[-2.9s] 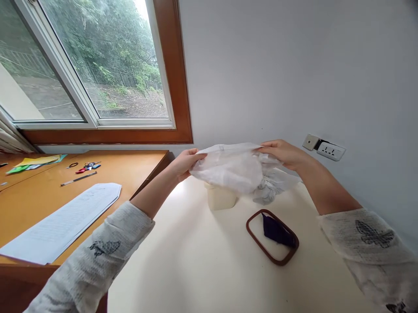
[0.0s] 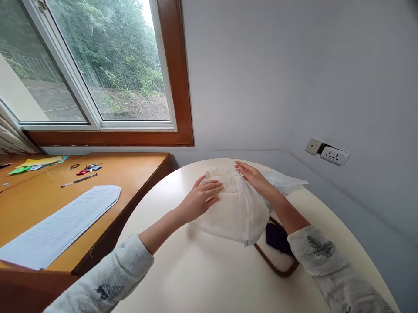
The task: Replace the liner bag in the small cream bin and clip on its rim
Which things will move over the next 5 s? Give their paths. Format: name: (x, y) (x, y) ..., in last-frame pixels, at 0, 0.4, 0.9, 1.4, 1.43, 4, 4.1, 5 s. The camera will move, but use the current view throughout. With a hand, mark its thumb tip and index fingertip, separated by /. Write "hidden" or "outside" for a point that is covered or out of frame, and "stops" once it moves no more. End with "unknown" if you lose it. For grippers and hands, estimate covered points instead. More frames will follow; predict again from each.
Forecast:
white plastic liner bag: (230, 207) (231, 213) (224, 222) (221, 222) (221, 221) (216, 235) (216, 235) (216, 238)
small cream bin: (221, 199) (221, 199) (221, 199) (221, 199) (221, 199) (222, 211) (222, 212) (223, 215)
left hand: (220, 200)/(227, 190) (208, 200)/(212, 201) (186, 205)/(191, 207) (184, 221)/(187, 213) (187, 223)/(190, 209) (213, 191)/(213, 199) stops
right hand: (240, 168)/(235, 162) (235, 176)/(234, 177) (238, 182)/(243, 188) (243, 180)/(244, 183) (243, 179)/(243, 181) (217, 215)/(209, 209) (219, 222)/(208, 211) (216, 219)/(212, 214)

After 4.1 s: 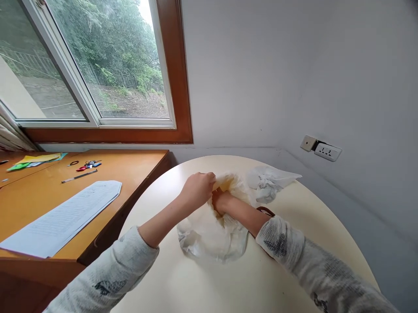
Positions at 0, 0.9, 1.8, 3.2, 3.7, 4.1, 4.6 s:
white plastic liner bag: (214, 223) (215, 226) (215, 224) (217, 225) (206, 226) (206, 224) (207, 219)
small cream bin: (219, 203) (221, 205) (222, 204) (224, 204) (209, 201) stops
left hand: (211, 182)/(211, 190) (213, 181)/(211, 189) (214, 183)/(207, 189) (213, 181)/(206, 187) (200, 178)/(189, 182) (190, 210)/(189, 190) (186, 209)/(180, 217)
right hand: (217, 212)/(207, 203) (215, 209)/(211, 205) (220, 213)/(215, 210) (218, 205)/(218, 203) (237, 177)/(235, 170) (234, 193)/(230, 188) (234, 192)/(235, 196)

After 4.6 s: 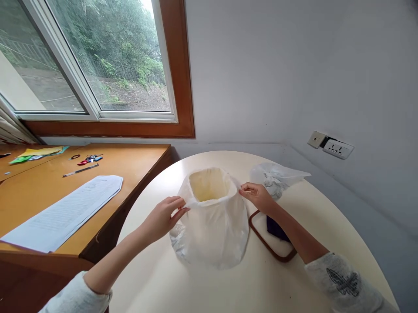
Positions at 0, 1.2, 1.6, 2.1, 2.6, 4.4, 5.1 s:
small cream bin: (211, 198) (211, 198) (211, 198) (211, 198) (211, 198) (218, 208) (214, 209)
left hand: (189, 208)/(183, 216) (196, 209)/(187, 216) (186, 206)/(177, 212) (178, 207)/(180, 189) (201, 204)/(206, 209) (199, 196)/(191, 202) (196, 195)/(188, 201)
right hand: (240, 191)/(240, 195) (239, 191)/(240, 194) (238, 184)/(241, 189) (245, 183)/(241, 178) (230, 186)/(220, 180) (207, 198)/(204, 198) unknown

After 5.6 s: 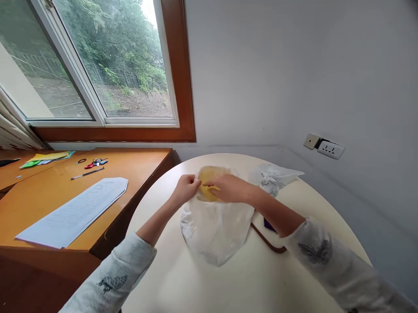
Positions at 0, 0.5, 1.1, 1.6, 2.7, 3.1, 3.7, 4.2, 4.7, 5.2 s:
white plastic liner bag: (215, 217) (212, 205) (212, 205) (213, 198) (213, 198) (213, 198) (213, 198) (215, 202) (224, 213) (224, 216)
small cream bin: (214, 197) (211, 187) (211, 180) (213, 183) (213, 183) (213, 183) (213, 183) (216, 186) (222, 196) (222, 195)
brown bin rim: (269, 230) (269, 230) (276, 221) (261, 173) (231, 155) (222, 159) (219, 164) (218, 165) (217, 160) (215, 153)
left hand: (199, 183)/(194, 187) (197, 167)/(192, 170) (228, 194)/(226, 198) (208, 170)/(211, 170) (199, 179)/(203, 179) (194, 176)/(199, 169) (194, 171)/(198, 162) (204, 171)/(209, 167) (204, 175)/(207, 178) (207, 166)/(210, 171)
right hand: (213, 190)/(209, 192) (276, 207)/(280, 214) (284, 212)/(287, 216) (275, 175)/(277, 179) (251, 167)/(249, 158) (244, 169)/(242, 158) (240, 169)/(239, 159) (239, 169)/(240, 157) (242, 169)/(240, 155) (238, 171)/(240, 151)

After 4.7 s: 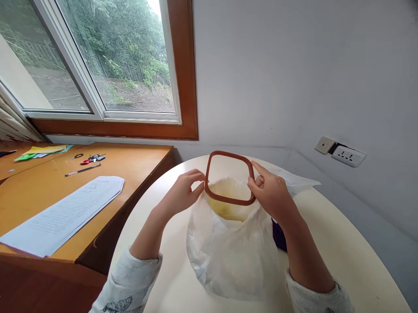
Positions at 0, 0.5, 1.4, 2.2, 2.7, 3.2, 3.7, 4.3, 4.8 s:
brown bin rim: (230, 177) (226, 168) (223, 207) (231, 199) (230, 199) (230, 198) (230, 193) (225, 188) (226, 190)
dark purple cloth: (279, 236) (279, 236) (279, 236) (279, 236) (279, 236) (279, 236) (279, 236) (282, 238) (303, 193)
left hand: (207, 185)/(211, 189) (212, 176)/(215, 182) (210, 180)/(214, 169) (216, 187)/(220, 176) (216, 187)/(220, 176) (216, 186)/(220, 174) (213, 179)/(214, 166) (205, 174)/(210, 163) (205, 173)/(198, 181)
right hand: (253, 179)/(251, 162) (249, 182)/(252, 157) (249, 185)/(241, 192) (256, 187)/(264, 202) (255, 188)/(262, 201) (254, 186)/(258, 197) (254, 181)/(252, 190) (283, 242)/(274, 227) (302, 185)/(295, 180)

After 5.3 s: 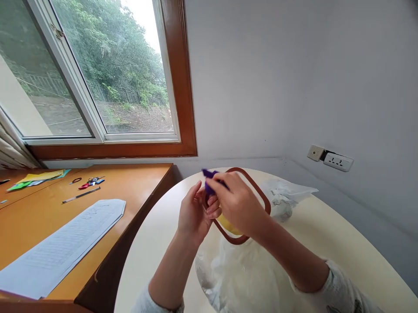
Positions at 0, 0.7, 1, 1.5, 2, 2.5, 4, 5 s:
brown bin rim: (238, 204) (234, 195) (222, 192) (214, 190) (221, 188) (227, 196) (237, 212) (240, 218)
dark purple cloth: (212, 183) (205, 217) (260, 222) (243, 184) (263, 273) (307, 214) (313, 264) (313, 264)
left hand: (204, 181)/(210, 195) (209, 188)/(212, 178) (202, 187)/(205, 173) (194, 185)/(195, 176) (197, 185)/(198, 180) (204, 184)/(196, 194) (217, 197)/(222, 194) (219, 205)/(228, 199)
right hand: (225, 185)/(209, 176) (225, 230)/(207, 231) (258, 204)/(243, 208) (249, 187)/(235, 186) (254, 233)/(247, 247) (319, 206)/(312, 210) (262, 223)/(263, 222) (265, 230)/(263, 226)

